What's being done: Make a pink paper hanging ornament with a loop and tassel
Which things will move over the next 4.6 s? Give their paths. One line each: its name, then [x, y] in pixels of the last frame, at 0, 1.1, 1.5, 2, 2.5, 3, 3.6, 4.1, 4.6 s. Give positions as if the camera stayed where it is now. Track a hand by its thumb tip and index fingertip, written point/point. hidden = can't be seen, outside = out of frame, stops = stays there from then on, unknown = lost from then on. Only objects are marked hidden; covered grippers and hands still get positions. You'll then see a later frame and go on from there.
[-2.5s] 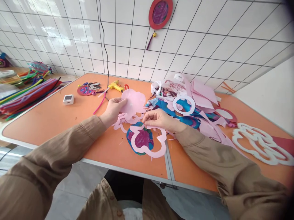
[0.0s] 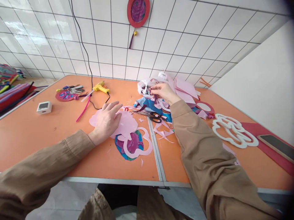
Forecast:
blue bell with tassel: hidden [123, 105] [121, 106] [124, 111] [123, 110] [116, 63] [117, 87] [116, 84] [116, 84]
pink oval paper scrap: hidden hidden hidden hidden [135, 108] [124, 63] [116, 83] [113, 80] [113, 80]
left hand: [118, 112]/[122, 106] [123, 106]/[123, 106] [123, 107]/[122, 103] [126, 114]/[125, 105] [128, 113]/[125, 104] [122, 66]/[116, 62] [113, 76]/[111, 75] [109, 48]/[109, 52] [108, 48]/[113, 53]
right hand: [146, 92]/[149, 90] [121, 107]/[120, 105] [127, 98]/[125, 95] [153, 89]/[152, 89] [128, 98]/[133, 106] [162, 84]/[161, 85] [156, 83]/[158, 84] [147, 93]/[150, 93] unknown

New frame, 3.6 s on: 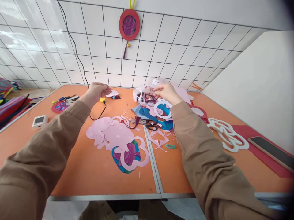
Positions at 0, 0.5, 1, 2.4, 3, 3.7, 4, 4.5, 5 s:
left hand: [109, 87]/[107, 86] [103, 67]/[103, 71] [102, 67]/[106, 73] [105, 68]/[108, 75] [109, 76]/[111, 80] [115, 84]/[115, 85] [118, 90]/[118, 88] [113, 84]/[111, 91] [110, 88]/[110, 90]
right hand: [151, 92]/[152, 93] [143, 100]/[146, 100] unknown

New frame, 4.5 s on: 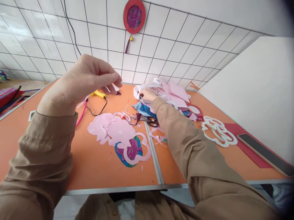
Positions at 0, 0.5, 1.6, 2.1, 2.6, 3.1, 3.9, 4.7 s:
left hand: [123, 79]/[120, 87] [119, 83]/[119, 85] [122, 88]/[118, 93] [119, 91]/[117, 95] [121, 92]/[120, 95] [124, 98]/[122, 101] [121, 99]/[117, 103] [121, 101]/[120, 104]
right hand: [136, 98]/[137, 97] [145, 90]/[147, 88] [149, 94]/[149, 93] unknown

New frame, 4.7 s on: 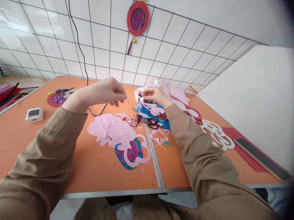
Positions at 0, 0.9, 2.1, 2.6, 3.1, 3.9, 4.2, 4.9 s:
orange bell: [143, 95] [140, 104] hidden hidden [137, 114] hidden hidden hidden
dark purple tassel: hidden hidden hidden hidden [149, 95] [154, 89] [143, 100] [141, 141]
left hand: [123, 101]/[121, 104] [140, 108]/[138, 104] [131, 98]/[133, 95] [135, 99]/[137, 99] [132, 115]/[136, 111] [143, 114]/[146, 116] [144, 111]/[146, 115] [143, 126]/[138, 136]
right hand: [141, 99]/[141, 96] [136, 108]/[135, 101] [145, 101]/[146, 100] [149, 99]/[148, 98] [148, 92]/[149, 93] [154, 89]/[158, 84] [147, 103]/[153, 99] [137, 123]/[137, 123]

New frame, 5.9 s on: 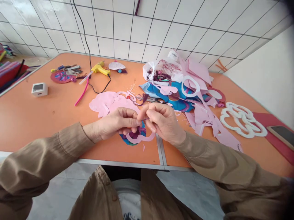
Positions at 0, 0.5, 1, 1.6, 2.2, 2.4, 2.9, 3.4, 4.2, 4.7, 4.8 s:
orange bell: hidden hidden [136, 116] [138, 118] [137, 118] [137, 118] hidden hidden [135, 113] [132, 111] [132, 110]
dark purple tassel: [140, 128] [139, 124] [141, 126] [142, 126] [141, 127] [141, 127] [140, 129] [138, 130] [138, 125] [139, 122] [139, 120]
left hand: [147, 127]/[137, 129] [136, 116]/[136, 110] [142, 119]/[136, 115] [143, 120]/[136, 116] [143, 121]/[137, 116] [143, 121]/[138, 116] [142, 123]/[136, 120] [137, 123]/[137, 119] [145, 120]/[137, 112] [144, 119]/[136, 109] [143, 117]/[138, 106]
right hand: [142, 109]/[148, 122] [142, 111]/[145, 110] [144, 113]/[143, 118] [143, 115]/[141, 121] [142, 117]/[139, 121] [141, 117]/[140, 121] [139, 120]/[137, 125] [139, 121]/[137, 126] [140, 114]/[140, 121] [139, 111]/[141, 114] [139, 109]/[142, 113]

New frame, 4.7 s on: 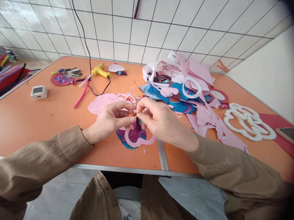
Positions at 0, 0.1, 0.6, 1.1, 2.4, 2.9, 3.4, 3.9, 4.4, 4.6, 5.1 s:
pink flower-shaped paper with red loop: [123, 108] [123, 108] [123, 108] [123, 108] [123, 108] [123, 108] [127, 113] [127, 114] [126, 113] [126, 105] [133, 83]
orange bell: [131, 114] [131, 113] [133, 114] [135, 118] [141, 125] [137, 135] [142, 133] [141, 131] [145, 128] [142, 127] [138, 103]
dark purple tassel: [138, 125] [139, 124] [134, 124] [140, 127] [135, 131] [131, 145] [132, 134] [133, 133] [136, 130] [133, 129] [130, 106]
left hand: [144, 122]/[136, 112] [143, 120]/[137, 108] [136, 110]/[133, 115] [139, 110]/[134, 120] [140, 120]/[140, 122] [146, 126]/[144, 142] [114, 108]/[118, 105] [119, 107]/[120, 107] [126, 102]/[122, 104] [127, 91]/[118, 95] [137, 69]/[130, 70]
right hand: [139, 114]/[141, 117] [139, 112]/[142, 115] [136, 100]/[146, 103] [134, 96]/[144, 101] [129, 109]/[134, 101] [132, 124]/[132, 124] [140, 122]/[142, 122] [140, 120]/[141, 121] [142, 118]/[143, 116] [138, 117]/[143, 116] [136, 91]/[140, 91]

